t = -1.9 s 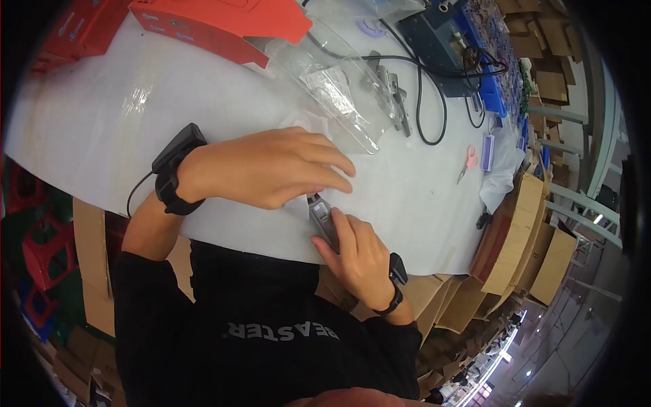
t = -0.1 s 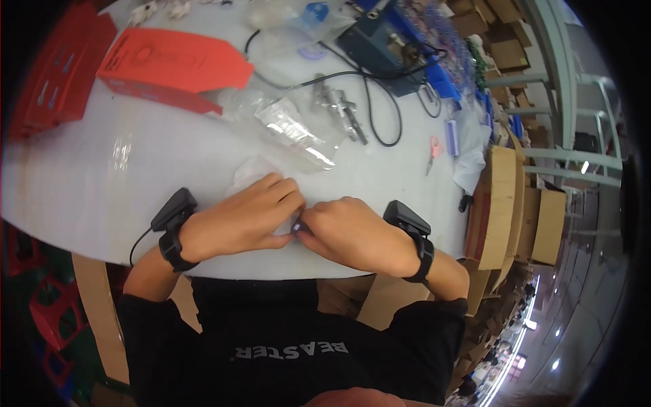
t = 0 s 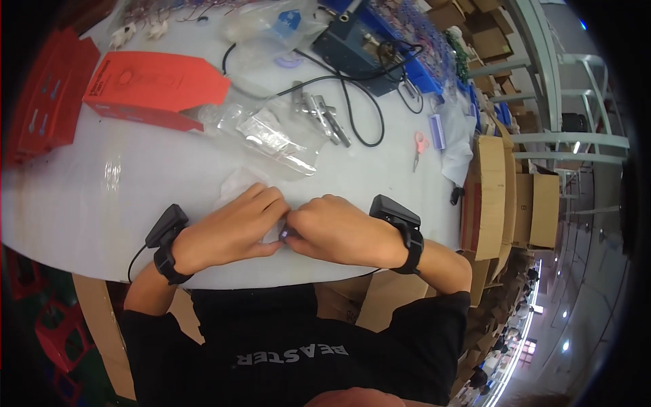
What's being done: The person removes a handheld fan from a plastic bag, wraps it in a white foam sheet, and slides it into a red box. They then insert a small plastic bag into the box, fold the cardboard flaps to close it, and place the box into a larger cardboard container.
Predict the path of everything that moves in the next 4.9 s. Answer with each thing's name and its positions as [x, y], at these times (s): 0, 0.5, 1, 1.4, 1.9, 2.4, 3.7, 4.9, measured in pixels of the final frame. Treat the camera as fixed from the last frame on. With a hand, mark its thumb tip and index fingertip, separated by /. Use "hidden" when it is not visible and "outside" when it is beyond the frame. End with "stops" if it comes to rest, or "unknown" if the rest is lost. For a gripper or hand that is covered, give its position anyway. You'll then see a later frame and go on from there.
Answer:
silver handheld fan: [284, 230] [286, 231] [289, 228] [295, 231] [298, 234] [297, 233] [302, 229] [303, 239]
white foam sleeve: [242, 185] [241, 184] [240, 184] [242, 183] [246, 184] [249, 182] [251, 182] [274, 220]
silver handle cover plate: [287, 233] [290, 232] [294, 229] [302, 232] [304, 234] hidden hidden [377, 229]
left hand: [275, 246]/[282, 217] [277, 245]/[284, 215] [279, 243]/[288, 215] [282, 241]/[289, 217] [283, 246]/[292, 226] [286, 242]/[294, 222] [292, 240]/[293, 223] [287, 255]/[300, 220]
right hand: [294, 239]/[309, 232] [293, 247]/[305, 233] [304, 244]/[307, 230] [313, 247]/[318, 233] [311, 246]/[319, 230] [312, 245]/[316, 233] [323, 247]/[315, 222] [374, 245]/[378, 222]

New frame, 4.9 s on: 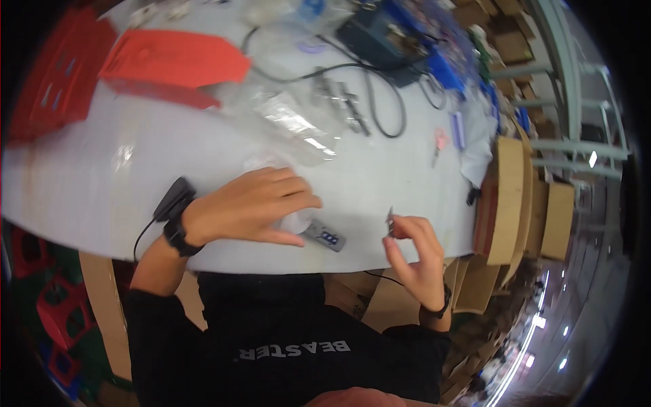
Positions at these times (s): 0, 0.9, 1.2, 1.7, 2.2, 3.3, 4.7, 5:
silver handheld fan: [314, 230] [306, 226] [308, 227] [316, 230] [316, 230] [300, 226] [305, 230] [308, 233]
white foam sleeve: [285, 209] [273, 207] [277, 202] [288, 211] [288, 211] [259, 163] stops
silver handle cover plate: hidden [357, 119] [357, 117] [328, 176] [337, 166] [311, 228] [311, 230] [317, 235]
left hand: [296, 246]/[312, 211] [272, 233]/[287, 203] [280, 238]/[293, 206] [297, 205]/[303, 173] [301, 216]/[311, 164] [288, 233]/[298, 217] [292, 230]/[298, 220] [293, 233]/[300, 224]
right hand: [386, 240]/[392, 216] [421, 172]/[423, 158] [365, 132]/[370, 123] [346, 176]/[339, 164] [346, 192]/[342, 173] [325, 239]/[325, 230] [321, 240]/[325, 230] [321, 254]/[324, 232]

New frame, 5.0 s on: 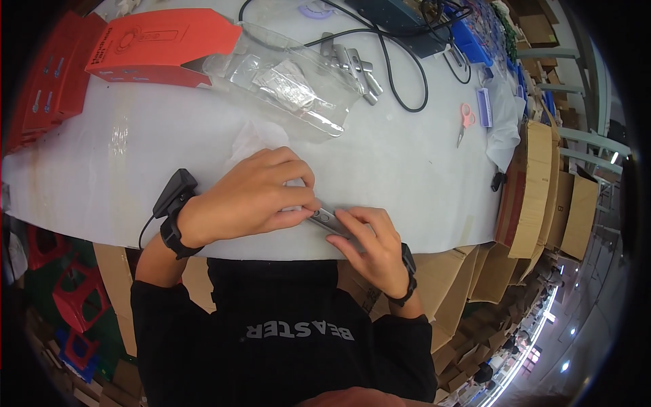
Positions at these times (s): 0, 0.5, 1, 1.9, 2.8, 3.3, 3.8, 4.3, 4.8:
silver handheld fan: [318, 216] [319, 216] [318, 215] [311, 209] [314, 211] [313, 188] [317, 203] [307, 210] [293, 203]
white foam sleeve: [260, 140] [262, 142] [262, 140] [261, 142] [271, 194] [282, 182] [296, 186] [282, 185] [267, 205]
silver handle cover plate: [328, 219] [325, 217] [322, 214] [315, 214] [324, 217] [325, 191] [332, 204] [327, 215] hidden
left hand: [301, 215]/[310, 206] [296, 226]/[308, 214] [297, 220]/[308, 206] [284, 209]/[300, 191] [259, 213]/[297, 176] [279, 201]/[306, 159] [278, 208]/[315, 164] [259, 202]/[300, 136] [283, 227]/[314, 183]
right hand: [333, 238]/[337, 215] [331, 234]/[336, 220] [319, 231]/[327, 210] [321, 234]/[323, 213] [332, 236]/[345, 204] [343, 213]/[335, 176] [349, 232]/[338, 205] [326, 227]/[343, 204] [297, 219]/[331, 169]

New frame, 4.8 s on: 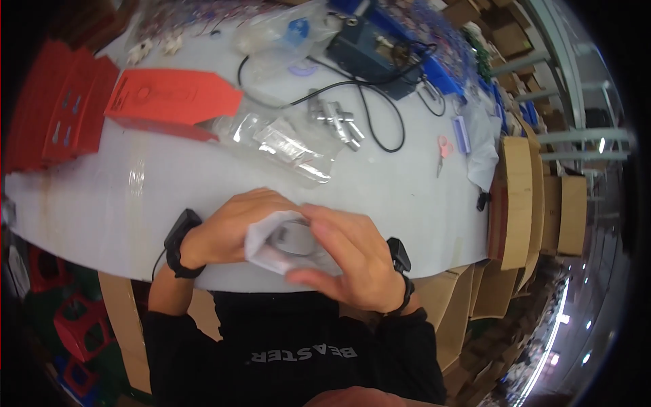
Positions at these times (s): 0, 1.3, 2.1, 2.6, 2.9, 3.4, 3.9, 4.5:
silver handheld fan: [292, 239] [274, 283] [337, 211] [313, 162] [301, 133] [316, 118] [310, 130] [289, 144]
white foam sleeve: [271, 242] [273, 292] [341, 210] [313, 162] [301, 133] [316, 118] [310, 130] [289, 144]
clear plastic tray: [279, 140] [279, 140] [279, 140] [279, 140] [279, 140] [279, 140] [295, 154] [287, 147]
left hand: [284, 261]/[308, 223] [282, 279]/[303, 200] [288, 238]/[307, 164] [281, 199]/[265, 134] [257, 167]/[239, 116] [240, 158]/[237, 116] [256, 172]/[253, 131] [259, 171]/[242, 99]
right hand: [296, 253]/[318, 211] [293, 294]/[276, 288] [412, 147]/[371, 152] [383, 109]/[356, 104] [383, 126]/[342, 110] [369, 110]/[358, 107] [359, 121]/[351, 127] [332, 145]/[346, 151]

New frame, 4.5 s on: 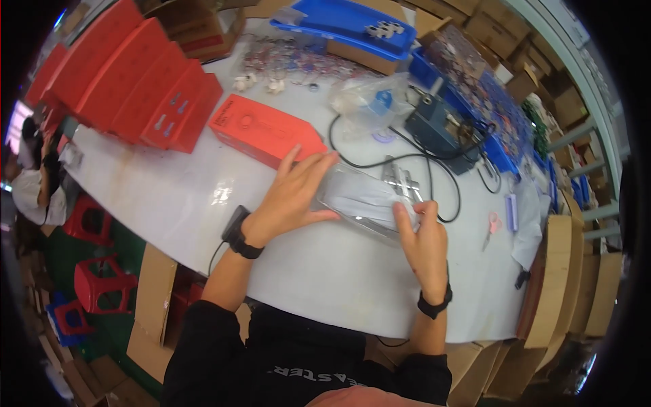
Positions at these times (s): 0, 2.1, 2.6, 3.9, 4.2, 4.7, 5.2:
silver handheld fan: [364, 199] [343, 199] [358, 191] [354, 192] [357, 190] [365, 185] [362, 184]
white foam sleeve: [364, 199] [343, 199] [358, 191] [354, 192] [357, 190] [365, 185] [362, 184]
clear plastic tray: [362, 201] [342, 201] [355, 195] [352, 197] [355, 195] [368, 197] [365, 194]
red handheld fan box: [264, 132] [285, 136] [292, 138] [317, 144] stops
left hand: [334, 216]/[334, 153] [304, 162]/[301, 157] [306, 168]/[304, 164] [332, 261]/[350, 251] [346, 239]/[355, 232] [353, 228]/[358, 213] [342, 224]/[348, 207]
right hand: [398, 208]/[409, 215] [356, 225]/[358, 175] [362, 219]/[374, 170] [358, 214]/[372, 166] [356, 213]/[370, 165] [365, 212]/[382, 160] [356, 220]/[382, 164]

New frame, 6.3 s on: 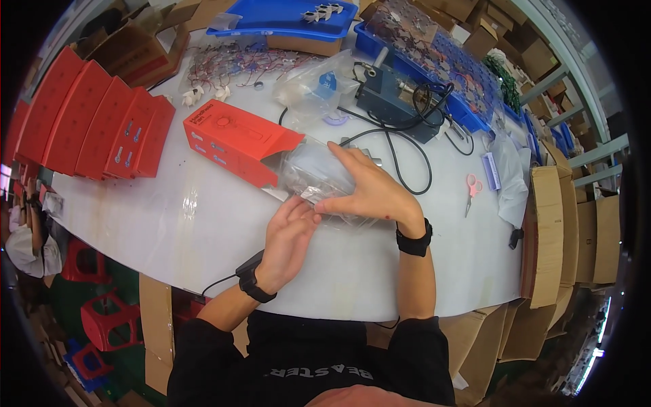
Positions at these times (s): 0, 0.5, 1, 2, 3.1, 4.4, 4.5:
silver handheld fan: [320, 171] [319, 175] [316, 180] [311, 179] [313, 166] [293, 205] [294, 207]
white foam sleeve: [320, 171] [319, 175] [316, 180] [311, 179] [319, 160] [293, 205] [294, 207]
clear plastic tray: [323, 183] [320, 184] [318, 188] [309, 186] [315, 172] [295, 206] [296, 208]
red handheld fan box: [240, 141] [240, 141] [240, 141] [250, 146] [266, 156] [248, 197] [251, 200]
small clear accessory bag: [309, 191] [319, 199] [318, 202] [307, 201] [297, 195] hidden hidden
left hand: [310, 217]/[309, 194] [300, 224]/[295, 194] [249, 224]/[254, 203] [263, 201]/[268, 193] [266, 203]/[259, 194] [256, 223]/[268, 176] [262, 217]/[273, 171]
right hand: [321, 209]/[337, 145] [324, 219]/[331, 151] [323, 217]/[325, 157] [317, 211]/[324, 155] [316, 195]/[363, 113] [307, 239]/[318, 196] [307, 244]/[317, 202]

